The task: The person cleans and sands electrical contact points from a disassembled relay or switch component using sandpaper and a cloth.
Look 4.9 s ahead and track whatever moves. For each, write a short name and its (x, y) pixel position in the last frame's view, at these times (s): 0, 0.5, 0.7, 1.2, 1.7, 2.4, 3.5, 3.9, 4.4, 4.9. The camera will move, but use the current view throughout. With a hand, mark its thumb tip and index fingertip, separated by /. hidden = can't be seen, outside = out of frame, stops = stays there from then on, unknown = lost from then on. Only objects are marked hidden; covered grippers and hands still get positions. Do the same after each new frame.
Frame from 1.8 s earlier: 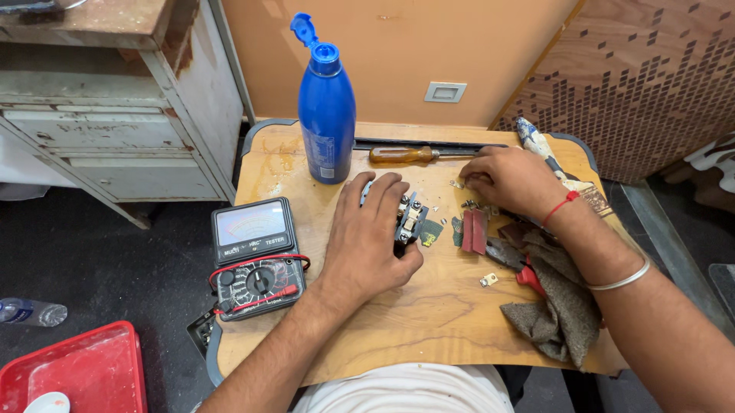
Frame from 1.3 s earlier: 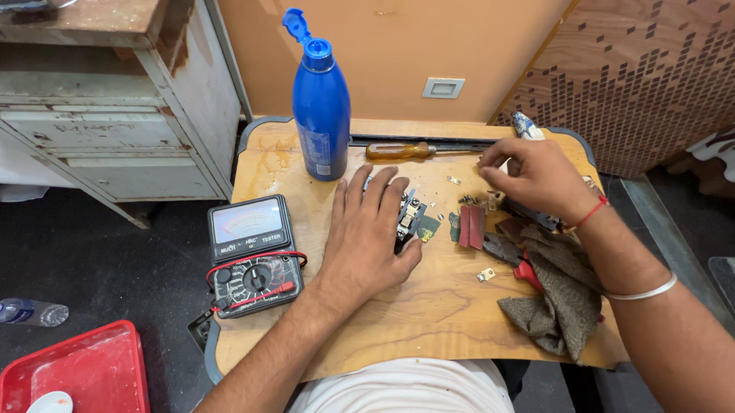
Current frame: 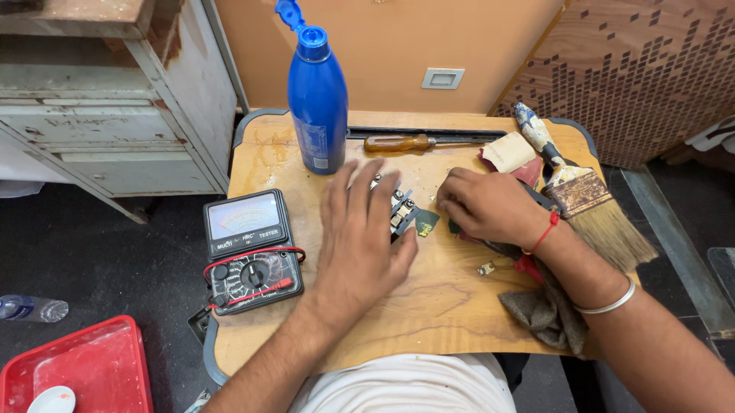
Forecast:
folded dark red sandpaper strip: (471, 221) (471, 221) (479, 221) (481, 218) (487, 221) (439, 261) stops
tiny metal contact point: hidden (506, 209) (548, 218) (520, 241) (518, 242) hidden hidden hidden hidden hidden
left hand: (409, 234)/(393, 175) (474, 254)/(463, 240) (479, 250)/(453, 231) (476, 232)/(454, 227) (475, 239)/(460, 238) (421, 277)/(422, 269) (424, 284)/(420, 274) stops
right hand: (443, 207)/(446, 201) (520, 208)/(510, 214) (557, 217)/(548, 222) (529, 246)/(527, 242) (525, 247)/(525, 243) (449, 272)/(447, 257) (462, 278)/(450, 263) (457, 284)/(441, 265) (460, 284)/(442, 264) (464, 280)/(449, 268)

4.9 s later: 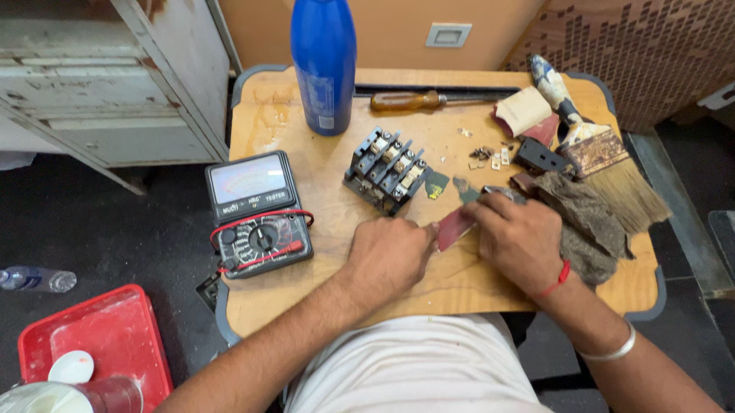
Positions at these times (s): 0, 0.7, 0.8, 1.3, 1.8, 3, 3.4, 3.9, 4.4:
left hand: (429, 245)/(427, 243) (429, 246)/(426, 244) (430, 248)/(430, 238) (433, 248)/(426, 242) (435, 244)/(426, 241) (433, 245)/(424, 243) (434, 248)/(431, 241) (436, 249)/(431, 242) (469, 237)/(470, 214)
right hand: (473, 244)/(458, 232) (470, 246)/(457, 226) (469, 249)/(453, 229) (471, 252)/(455, 233) (474, 250)/(454, 228) (478, 247)/(456, 235) (482, 226)/(481, 214) (469, 224)/(469, 218) (490, 222)/(484, 241)

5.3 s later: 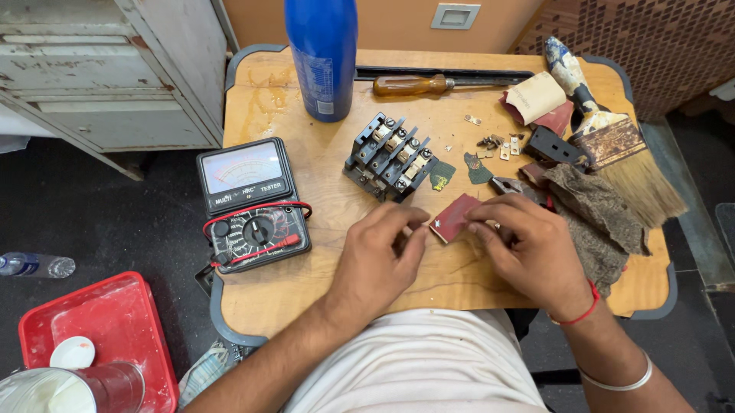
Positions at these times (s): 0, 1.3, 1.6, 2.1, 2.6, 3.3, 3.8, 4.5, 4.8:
folded dark red sandpaper strip: (455, 218) (442, 220) (449, 219) (451, 225) (451, 230) (473, 243) (482, 233) (477, 243) (497, 242)
tiny metal contact point: (434, 223) hidden hidden (429, 230) hidden hidden (460, 248) (462, 239) (474, 244)
left hand: (424, 230)/(424, 217) (439, 241)/(432, 231) (446, 253)/(440, 241) (428, 243)/(424, 239) (443, 269)/(441, 255) (460, 273)/(460, 259) (452, 259)/(459, 252) (451, 250)/(459, 248) (464, 256)/(469, 252)
right hand: (477, 227)/(474, 215) (455, 232)/(459, 223) (461, 248)/(461, 242) (465, 230)/(470, 207) (481, 233)/(480, 231) (493, 252)/(485, 251) (484, 250)/(488, 206) (487, 251)/(484, 201) (500, 268)/(479, 214)

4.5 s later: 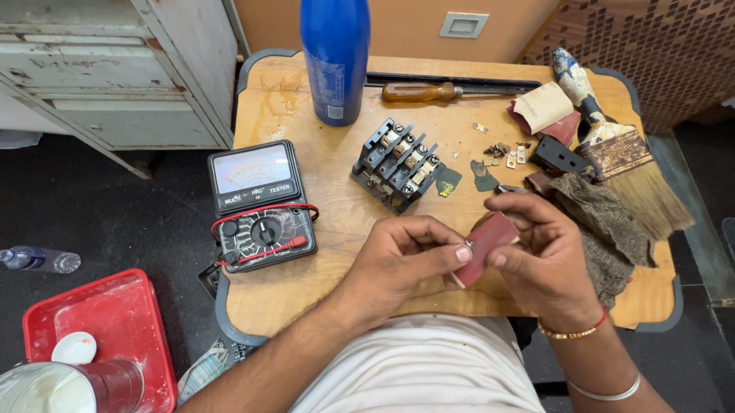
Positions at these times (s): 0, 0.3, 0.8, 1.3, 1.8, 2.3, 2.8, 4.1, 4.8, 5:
folded dark red sandpaper strip: (485, 248) (504, 247) (508, 253) (506, 229) (494, 238) (484, 241) (484, 247) (484, 241) (489, 233) (489, 232)
tiny metal contact point: (469, 243) (481, 249) (482, 254) (481, 248) (476, 236) (473, 239) hidden hidden hidden hidden
left hand: (458, 254)/(466, 252) (471, 261)/(476, 257) (469, 262)/(477, 257) (474, 258)/(470, 252) (470, 245)/(467, 239) (467, 252)/(474, 240) (468, 253)/(475, 237) (465, 230)/(468, 221) (476, 245)/(481, 235) (477, 245)/(481, 236)
right hand: (493, 256)/(491, 206) (507, 273)/(487, 219) (510, 269)/(506, 218) (509, 247)/(506, 238) (496, 254)/(507, 211) (489, 251)/(495, 222) (490, 257)/(491, 234) (492, 236)/(496, 214) stops

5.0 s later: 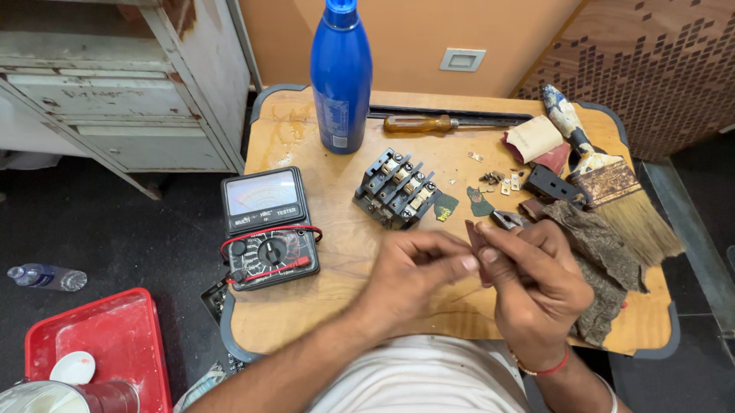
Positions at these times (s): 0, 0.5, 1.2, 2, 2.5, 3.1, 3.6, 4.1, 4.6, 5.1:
folded dark red sandpaper strip: (478, 251) (470, 252) (468, 264) (479, 267) (471, 270) (462, 249) (455, 231) stops
gray-brown cloth rag: (597, 262) (597, 262) (597, 262) (597, 262) (597, 262) (597, 262) (578, 274) (470, 306) (454, 283) (483, 297)
left hand: (468, 263)/(472, 256) (464, 255)/(465, 254) (465, 260)/(467, 257) (459, 253)/(463, 243) (453, 251)/(456, 243) (435, 254)/(444, 245) (437, 252)/(446, 243) (478, 272)/(488, 258) (458, 245)/(461, 244) (486, 271)/(477, 262)
right hand: (484, 257)/(487, 237) (478, 256)/(480, 236) (478, 257)/(479, 240) (482, 256)/(482, 235) (476, 258)/(474, 236) (475, 231)/(467, 210) (562, 240)/(581, 213) (501, 261)/(503, 235) (471, 260)/(465, 225) (504, 258)/(506, 242)

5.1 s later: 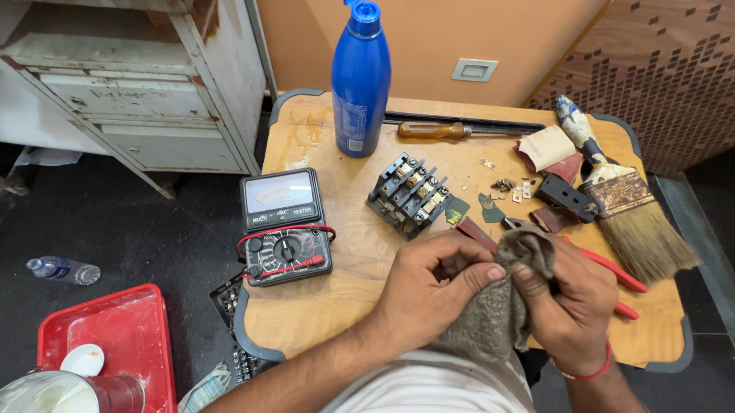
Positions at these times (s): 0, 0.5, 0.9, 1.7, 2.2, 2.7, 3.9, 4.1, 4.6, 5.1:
tiny metal contact point: hidden hidden hidden hidden (467, 258) (461, 267) (455, 259) (456, 251) (436, 199) (433, 200)
gray-brown cloth rag: (495, 298) (497, 292) (499, 297) (492, 285) (621, 299) (597, 293) (619, 281) stops
left hand: (497, 274)/(487, 265) (491, 264)/(489, 249) (497, 273)/(490, 258) (482, 263)/(478, 248) (457, 266)/(458, 253) (441, 283)/(452, 268) (453, 261)/(445, 256) (453, 253)/(445, 247) (428, 234)/(422, 217) (423, 230)/(422, 210)
right hand: (514, 262)/(517, 246) (506, 261)/(511, 252) (503, 265)/(505, 248) (499, 264)/(491, 242) (657, 241)/(667, 233) (573, 259)/(579, 225) (463, 261)/(464, 254) (462, 253)/(468, 250) (445, 201)/(445, 196) (443, 203)/(438, 199)

